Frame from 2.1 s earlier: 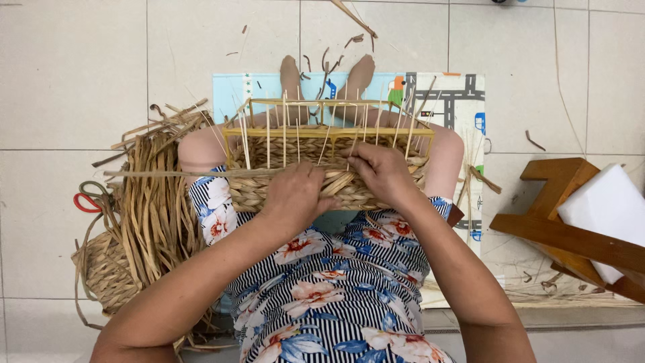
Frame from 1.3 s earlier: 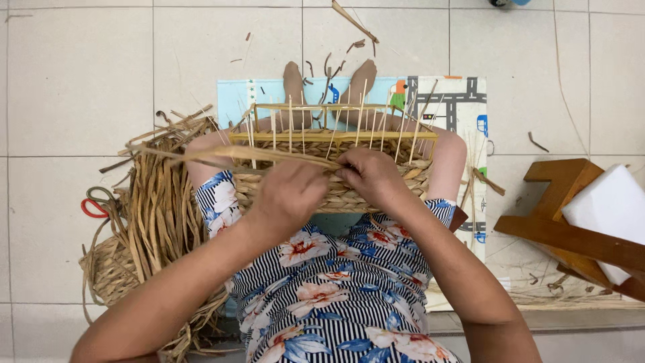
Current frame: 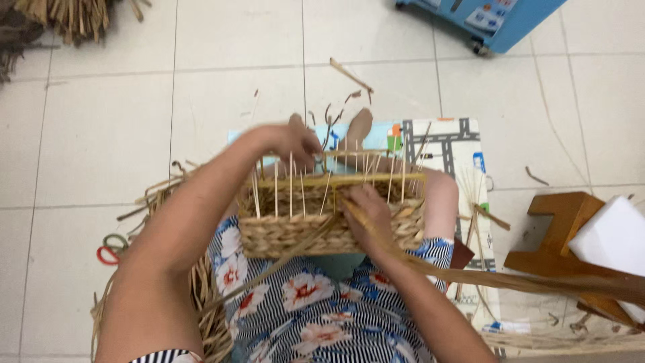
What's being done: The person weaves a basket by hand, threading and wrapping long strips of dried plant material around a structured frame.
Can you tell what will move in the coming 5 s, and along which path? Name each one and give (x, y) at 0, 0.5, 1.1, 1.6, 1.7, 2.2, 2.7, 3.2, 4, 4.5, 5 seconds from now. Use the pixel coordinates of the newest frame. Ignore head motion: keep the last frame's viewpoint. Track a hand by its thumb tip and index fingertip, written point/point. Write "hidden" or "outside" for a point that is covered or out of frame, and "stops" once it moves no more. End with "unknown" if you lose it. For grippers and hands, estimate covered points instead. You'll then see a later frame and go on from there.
rectangular woven basket with yellow frame: (331, 207) (334, 210) (335, 204) (337, 201) (336, 201) (336, 204) (335, 201) stops
long dried plant strip: (484, 279) (480, 212) (337, 199) (308, 177) (287, 163) (310, 195) (310, 195) (315, 201) (325, 205) (300, 212) (293, 220)
short grey-brown dried plant strip: (277, 265) (277, 265) (277, 265) (277, 265) (277, 265) (277, 265) (277, 265) (277, 265) (311, 243) (331, 230) hidden
left hand: (312, 167)/(320, 156) (328, 197)/(331, 196) (295, 139)/(283, 150) (237, 119)/(230, 72) (283, 128)/(266, 124) (354, 166)/(345, 171) (351, 154)/(345, 188) (349, 144)/(341, 152) (332, 215)/(340, 214) (343, 235)/(336, 210) (324, 244)/(329, 218)
right hand: (339, 203)/(342, 197) (352, 203)/(350, 203) (388, 200)/(386, 193) (365, 214)/(365, 205) (354, 206)/(354, 199) (353, 193)/(346, 187) (344, 185)/(336, 180) (325, 207)/(328, 205) (336, 239)/(338, 219) (310, 305)/(278, 248) (299, 271)/(302, 207)

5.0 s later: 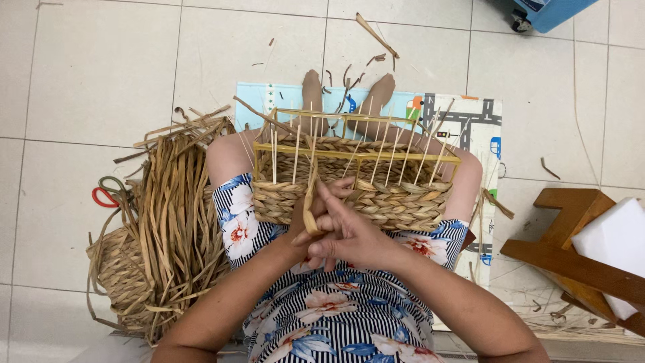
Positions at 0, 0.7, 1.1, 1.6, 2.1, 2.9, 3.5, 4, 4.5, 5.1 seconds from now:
long dried plant strip: (310, 192) (235, 249) (247, 241) (318, 190) (303, 213) (277, 251) (277, 251) (277, 251) (277, 251) (308, 224)
short grey-brown dried plant strip: hidden hidden (351, 205) (332, 177) (336, 165) (301, 193) (301, 193) (301, 193) (258, 208) (202, 227)
left hand: (341, 220)/(346, 193) (325, 190)/(328, 187) (341, 232)/(341, 222) (307, 179)/(310, 172) (344, 174)/(353, 159) (249, 190)/(248, 188) (189, 213)/(187, 208) (224, 194)/(235, 184) (306, 215)/(299, 170) (334, 193)/(334, 177)
right hand: (315, 245)/(321, 179) (363, 182)/(362, 172) (363, 179)/(357, 176) (346, 186)/(353, 176) (358, 183)/(363, 181) (358, 169)/(356, 162) (391, 177)/(388, 170) (319, 217)/(310, 171) (361, 181)/(363, 175) (368, 168)/(366, 159)

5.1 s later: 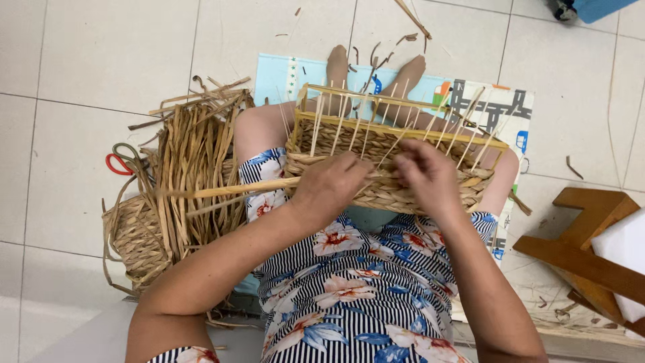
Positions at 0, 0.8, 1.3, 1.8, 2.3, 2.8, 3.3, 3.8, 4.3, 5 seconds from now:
long dried plant strip: (334, 211) (368, 185) (356, 164) (302, 139) (260, 182) hidden hidden hidden (233, 188) (223, 158)
golden dried plant strip: (247, 188) (275, 174) (241, 176) (247, 174) (348, 183) (236, 178) (233, 138) (255, 65) (334, 184) (227, 180)
left hand: (365, 181)/(366, 165) (365, 201)/(362, 184) (346, 166)/(333, 158) (355, 165)/(359, 160) (352, 167)/(349, 165) (329, 186)/(327, 176) (319, 172)/(329, 158) (345, 172)/(352, 170) (318, 169)/(326, 163) (323, 165)/(318, 150)
right hand: (399, 159)/(397, 149) (383, 159)/(384, 160) (379, 162)/(386, 153) (371, 162)/(373, 162) (363, 166)/(362, 161) (363, 161)/(360, 154) (344, 166)/(351, 157) (358, 165)/(361, 162) (350, 159)/(346, 153) (333, 161)/(338, 156)

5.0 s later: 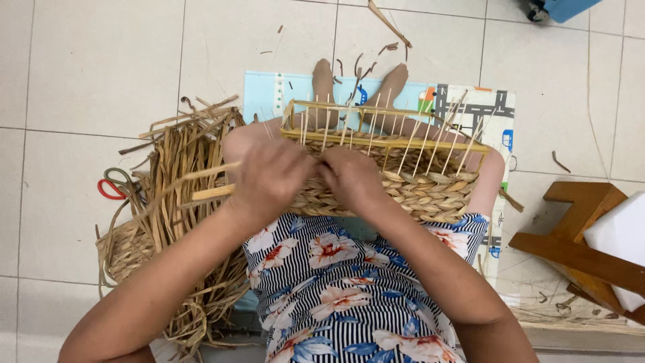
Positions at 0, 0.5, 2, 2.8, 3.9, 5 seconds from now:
long dried plant strip: (207, 172) (215, 88) hidden (190, 141) (287, 69) (358, 135)
golden dried plant strip: (212, 194) hidden (275, 122) hidden (231, 185) (275, 170)
left hand: (307, 173)/(301, 157) (313, 172)/(308, 183) (300, 167)/(303, 167) (274, 159)/(274, 147) (286, 136)/(285, 136) (270, 155)/(269, 139)
right hand: (318, 167)/(323, 161) (324, 163)/(325, 159) (312, 163)/(315, 156) (308, 158)/(307, 154) (294, 154)/(301, 156) (303, 174)/(290, 153)

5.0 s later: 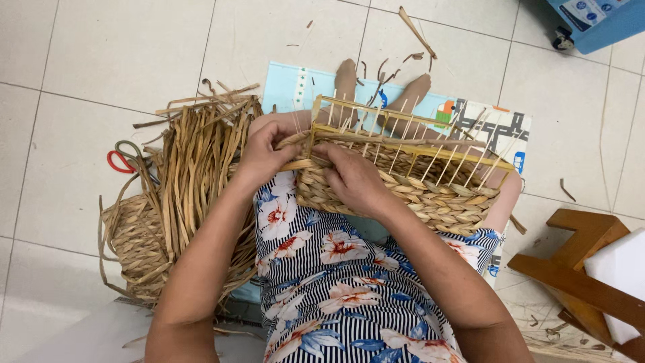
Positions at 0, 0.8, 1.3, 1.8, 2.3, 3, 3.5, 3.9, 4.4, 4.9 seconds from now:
rectangular woven basket with yellow frame: (403, 168) (404, 169) (405, 168) (402, 164) (376, 186) (384, 180) (385, 178) (389, 178) (382, 180) (380, 185)
long dried plant strip: (388, 140) (252, 140) (287, 163) (330, 208) (383, 265) (395, 276) (399, 278) (399, 273) (390, 271) (398, 222)
golden dried plant strip: (297, 164) (278, 169) (305, 152) (283, 126) (354, 177) (379, 176) (370, 239) (314, 217) (303, 218) (354, 205)
left hand: (295, 149)/(295, 134) (254, 145)/(261, 163) (293, 148)/(289, 153) (301, 168)/(294, 165) (313, 167)/(303, 155) (426, 199)/(430, 181) (455, 212)/(448, 203) (442, 218)/(446, 187) (410, 193)/(410, 191) (387, 189)/(399, 179)
right hand: (328, 171)/(318, 149) (327, 169)/(315, 149) (327, 159)/(317, 142) (305, 139)/(317, 143) (436, 185)/(441, 186) (446, 209)/(449, 204) (451, 218)/(448, 209) (441, 206)/(435, 194) (434, 188)/(435, 189) (432, 188)/(431, 189)

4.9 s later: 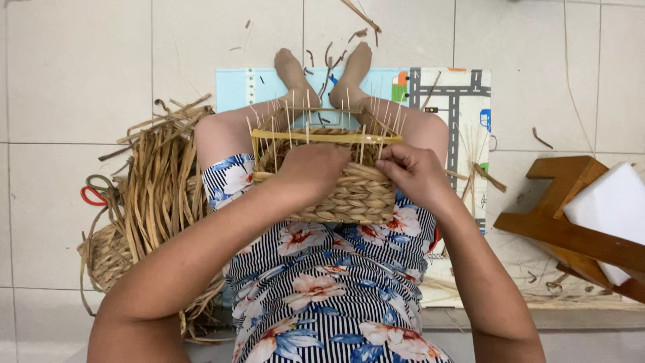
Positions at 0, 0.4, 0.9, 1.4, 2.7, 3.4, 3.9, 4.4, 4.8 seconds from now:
rectangular woven basket with yellow frame: (326, 171) (325, 170) (325, 168) (324, 169) (330, 168) (333, 168) (334, 180) (339, 178) (347, 174)
long dried plant strip: (348, 205) (344, 160) (318, 122) (374, 133) (206, 193) (266, 288) (275, 282) (282, 267) (282, 267)
golden dried plant strip: (296, 198) (333, 181) hidden hidden (221, 135) (267, 145) (219, 213) (251, 202) (251, 202)
left hand: (331, 174)/(342, 162) (318, 177)/(322, 165) (351, 171)/(354, 131) (365, 183)/(360, 178) (315, 176)/(323, 164) (359, 201)/(356, 189) (327, 198)/(322, 195) (165, 205)/(172, 201) (224, 191)/(221, 191)
right hand: (379, 164)/(380, 165) (358, 174)/(364, 171) (375, 176)/(376, 170) (377, 168)/(379, 160) (345, 171)/(347, 170) (358, 179)/(355, 172) (359, 175)/(357, 169) (377, 169)/(380, 152) (393, 169)/(394, 163)

